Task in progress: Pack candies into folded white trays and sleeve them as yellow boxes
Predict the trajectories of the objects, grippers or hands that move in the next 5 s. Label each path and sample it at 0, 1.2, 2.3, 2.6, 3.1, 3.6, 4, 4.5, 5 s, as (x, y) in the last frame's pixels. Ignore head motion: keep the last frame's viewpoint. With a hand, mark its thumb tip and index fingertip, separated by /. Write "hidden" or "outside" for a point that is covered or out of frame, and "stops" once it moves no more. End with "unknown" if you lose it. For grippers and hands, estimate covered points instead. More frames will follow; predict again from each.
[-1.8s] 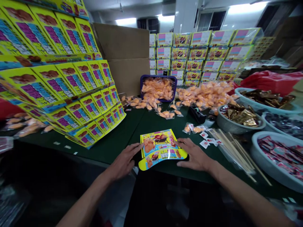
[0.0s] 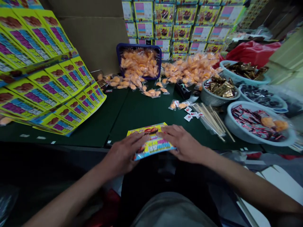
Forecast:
yellow printed candy box: (151, 141) (148, 119) (155, 123) stops
left hand: (139, 155)/(150, 137) (144, 125)/(149, 113) (154, 124)/(158, 110) (154, 123)/(157, 109) (155, 123)/(158, 109) (156, 123)/(158, 109) (156, 124)/(163, 111) (162, 123)/(172, 113) (162, 124)/(172, 112)
right hand: (169, 150)/(156, 135) (160, 122)/(153, 113) (179, 116)/(176, 115) (177, 111)/(173, 109) (174, 111)/(175, 110) (175, 112)/(176, 111) (174, 121)/(173, 115) (175, 123)/(172, 117) (176, 116)/(171, 112)

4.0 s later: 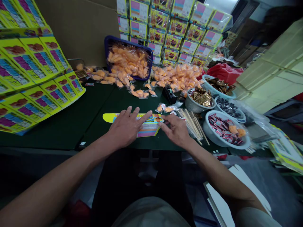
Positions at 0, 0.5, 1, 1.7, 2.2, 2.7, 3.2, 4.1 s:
yellow printed candy box: (143, 125) (143, 123) (143, 124) (138, 127) (140, 127) (137, 128) stops
left hand: (142, 126)/(151, 113) (147, 125)/(159, 116) (148, 127)/(159, 115) (148, 127)/(149, 115) (129, 129)/(131, 113) (107, 122)/(113, 120) (112, 118)/(116, 119) (110, 132)/(115, 115)
right hand: (160, 124)/(159, 118) (161, 126)/(159, 120) (162, 119)/(158, 115) (153, 127)/(150, 114) (151, 126)/(145, 116) stops

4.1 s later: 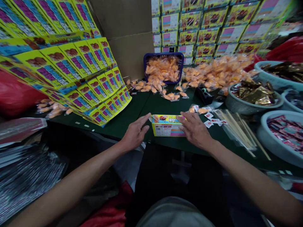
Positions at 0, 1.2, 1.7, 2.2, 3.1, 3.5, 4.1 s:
yellow printed candy box: (169, 125) (170, 123) (175, 120) (179, 118) (170, 113) stops
left hand: (148, 127)/(152, 114) (170, 122)/(171, 112) unknown
right hand: (182, 126)/(175, 117) (181, 121)/(176, 115) (211, 162)/(212, 153) (212, 168)/(208, 165) (201, 169)/(197, 169) (213, 136)/(210, 137) (209, 138)/(207, 139)

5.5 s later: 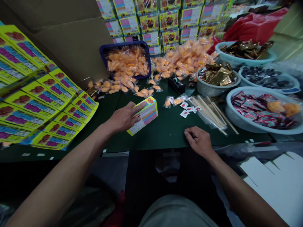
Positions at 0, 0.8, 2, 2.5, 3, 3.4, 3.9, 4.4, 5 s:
left hand: (140, 117)/(144, 104) (136, 114)/(141, 105) (135, 116)/(142, 105) (135, 114)/(142, 105) (136, 113)/(142, 105) (137, 115)/(142, 105) (137, 116)/(138, 110) (136, 116)/(136, 110) (136, 117)/(138, 111)
right hand: (186, 132)/(185, 133) (183, 98)/(182, 99) (178, 77)/(180, 79) (179, 82)/(180, 85) (179, 81)/(179, 84) (154, 94)/(157, 93) (131, 111)/(137, 109) (135, 116)/(136, 112) (133, 115)/(144, 109)

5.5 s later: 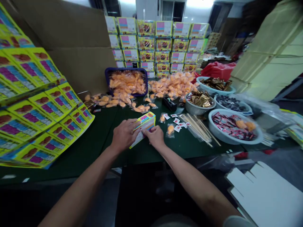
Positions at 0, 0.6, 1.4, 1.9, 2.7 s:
yellow printed candy box: (142, 129) (144, 132) (151, 143) (144, 144) (139, 165)
left hand: (139, 128)/(141, 123) (135, 141)/(134, 126) (138, 164)/(140, 141) (128, 158)/(129, 144) (121, 175)/(108, 169)

